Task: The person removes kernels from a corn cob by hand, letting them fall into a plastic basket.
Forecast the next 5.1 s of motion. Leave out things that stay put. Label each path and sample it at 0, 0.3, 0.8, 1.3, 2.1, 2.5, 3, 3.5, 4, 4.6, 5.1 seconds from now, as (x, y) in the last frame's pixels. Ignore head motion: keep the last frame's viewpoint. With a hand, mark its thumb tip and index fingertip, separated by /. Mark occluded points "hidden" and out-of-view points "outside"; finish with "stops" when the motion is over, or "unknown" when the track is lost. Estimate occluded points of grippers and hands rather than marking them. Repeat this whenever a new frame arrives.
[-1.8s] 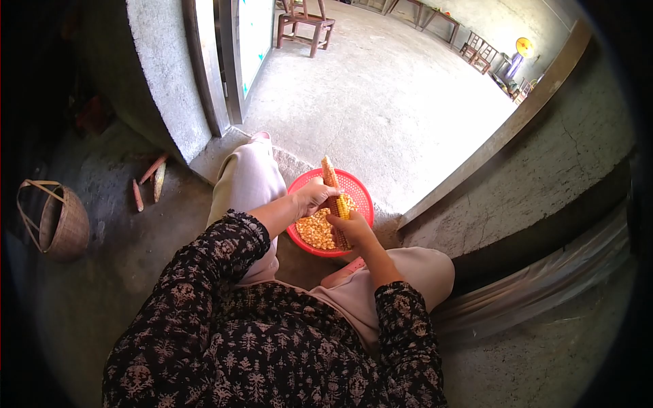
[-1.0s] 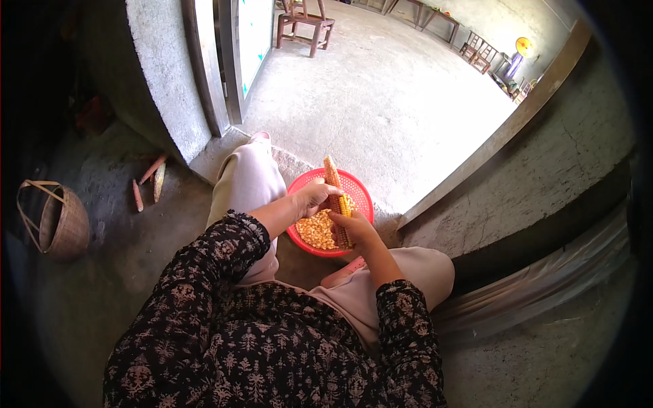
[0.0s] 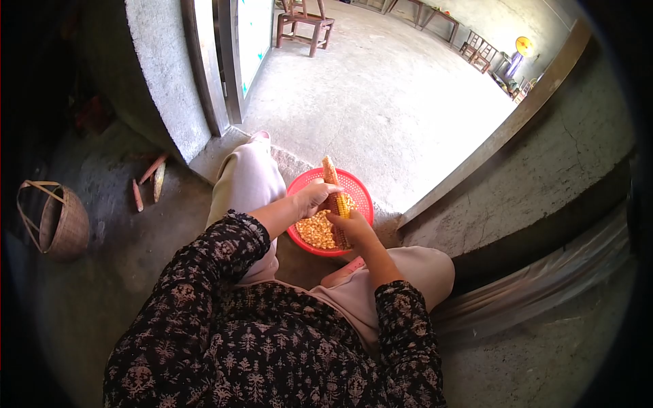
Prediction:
partly shelled corn cob: (337, 200) (338, 200) (336, 199) (336, 201) (337, 202) (339, 202) (336, 206) (350, 222) (347, 217) (335, 209) (328, 205)
left hand: (342, 188)/(341, 186) (343, 191)/(342, 187) (343, 193)/(342, 189) (342, 186)/(341, 189) (348, 197)/(343, 201) (339, 202)/(346, 212) (330, 208)/(341, 211) (342, 221)/(351, 223) (336, 217)/(346, 229) (325, 211)/(335, 224) (317, 205)/(330, 215)
right hand: (329, 215)/(332, 218) (330, 212)/(332, 217) (328, 215)/(331, 217) (328, 215)/(331, 218) (327, 216)/(331, 221) (331, 212)/(331, 216) (338, 207)/(329, 218) (370, 196)/(359, 202) (360, 188)/(355, 193) (351, 179)/(342, 189) (337, 181)/(330, 188)

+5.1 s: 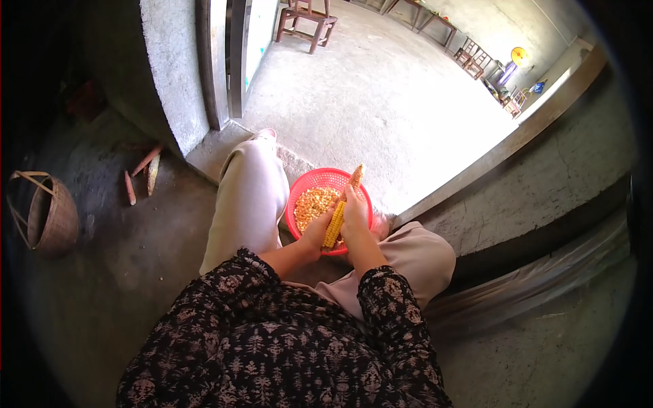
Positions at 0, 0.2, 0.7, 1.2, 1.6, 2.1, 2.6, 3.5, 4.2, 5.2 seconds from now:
partly shelled corn cob: (342, 208) (343, 208) (353, 195) (348, 202) (347, 203) (343, 203) stops
right hand: (350, 185)/(343, 192) (349, 187)/(344, 193) (362, 170)/(355, 178) (363, 189)/(349, 200) (350, 196)/(345, 207) (346, 200)/(341, 206) (350, 196)/(342, 202) (344, 201)/(337, 206) stops

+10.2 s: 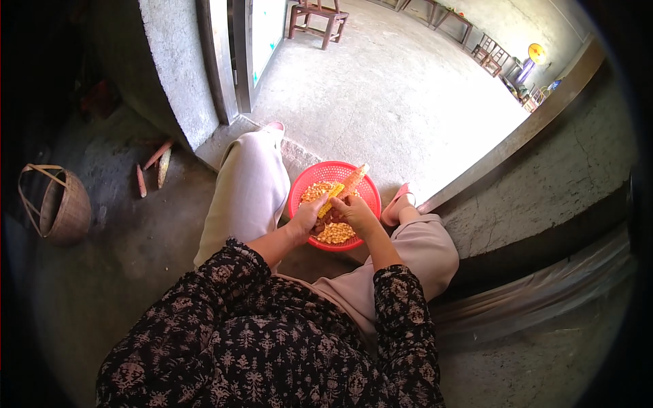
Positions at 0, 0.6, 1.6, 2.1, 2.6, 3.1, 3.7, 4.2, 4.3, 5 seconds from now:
partly shelled corn cob: (340, 194) (337, 193) (347, 199) (373, 136) (397, 117) (414, 125) (419, 129) stops
left hand: (324, 195)/(334, 207) (321, 193)/(332, 205) (330, 200)/(337, 216) (316, 213)/(324, 226) (321, 246)/(324, 228) (320, 243)/(325, 227) (316, 224)/(310, 226) (314, 216)/(307, 222) stops
right hand: (333, 198)/(331, 203) (335, 198)/(331, 201) (338, 194)/(335, 201) (372, 125)/(362, 134) (402, 102)/(392, 112) (419, 110)/(410, 117) (424, 113)/(414, 121) stops

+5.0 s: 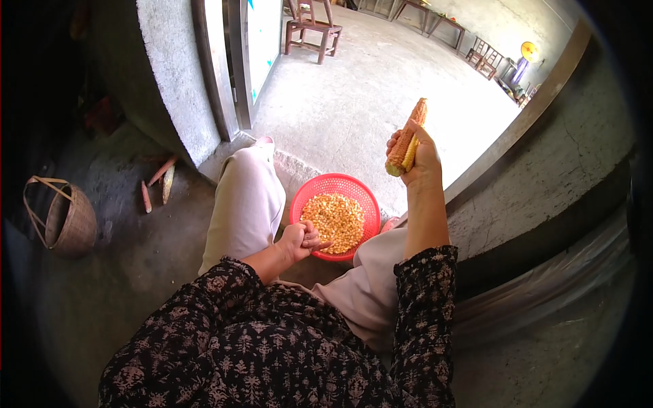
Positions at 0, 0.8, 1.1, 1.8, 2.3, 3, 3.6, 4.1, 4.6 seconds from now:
partly shelled corn cob: (407, 138) (390, 139) (389, 139) (390, 136) (393, 145) (389, 140) (393, 141) stops
left hand: (313, 228)/(309, 229) (353, 192)/(343, 172) (364, 175)/(364, 162) (367, 178)/(375, 171) (373, 180)/(381, 179) stops
right hand: (412, 122)/(403, 129) (389, 125)/(380, 133) (397, 117)/(385, 128) (396, 111)/(388, 125) (400, 118)/(391, 131) (388, 113)/(393, 129) (397, 112)/(396, 125) stops

